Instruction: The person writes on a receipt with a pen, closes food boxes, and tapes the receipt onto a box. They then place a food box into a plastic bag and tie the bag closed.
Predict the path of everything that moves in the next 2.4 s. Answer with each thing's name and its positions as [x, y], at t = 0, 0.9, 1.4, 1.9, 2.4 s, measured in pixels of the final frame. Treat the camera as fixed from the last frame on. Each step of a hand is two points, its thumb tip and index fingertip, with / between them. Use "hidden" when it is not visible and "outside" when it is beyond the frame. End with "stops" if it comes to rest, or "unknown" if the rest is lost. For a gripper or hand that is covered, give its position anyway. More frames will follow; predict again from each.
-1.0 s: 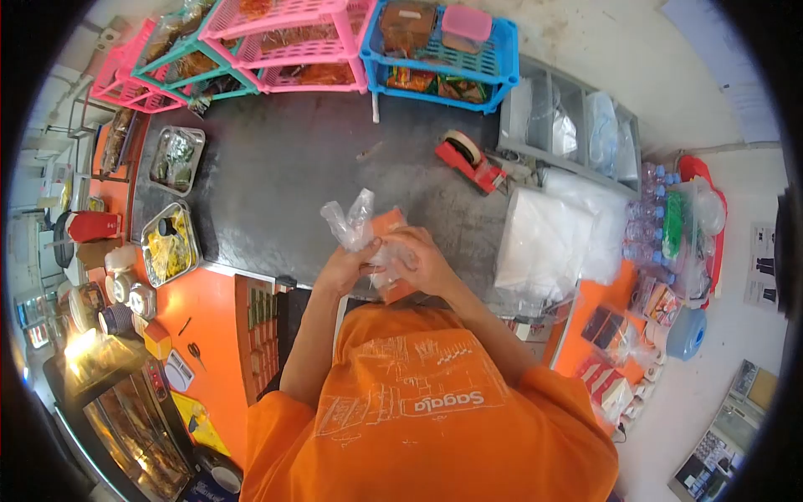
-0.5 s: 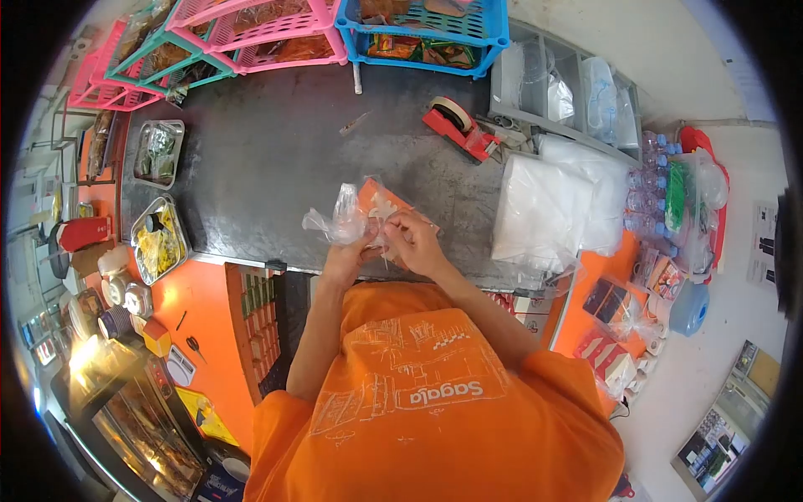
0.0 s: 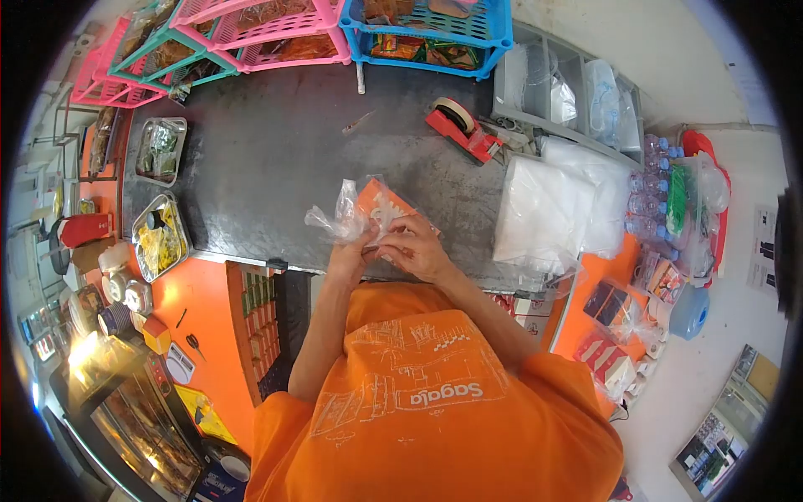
clear plastic bag with orange food box: [374, 213] [377, 216] [351, 244] [403, 327] [483, 436]
left hand: [371, 225]/[372, 216] [377, 226]/[374, 215] [362, 252]/[364, 231] [407, 337]/[417, 313] [472, 429]/[487, 416]
right hand: [384, 250]/[383, 242] [387, 230]/[388, 235] [369, 261]/[368, 262] [411, 354]/[404, 354] [478, 453]/[475, 451]

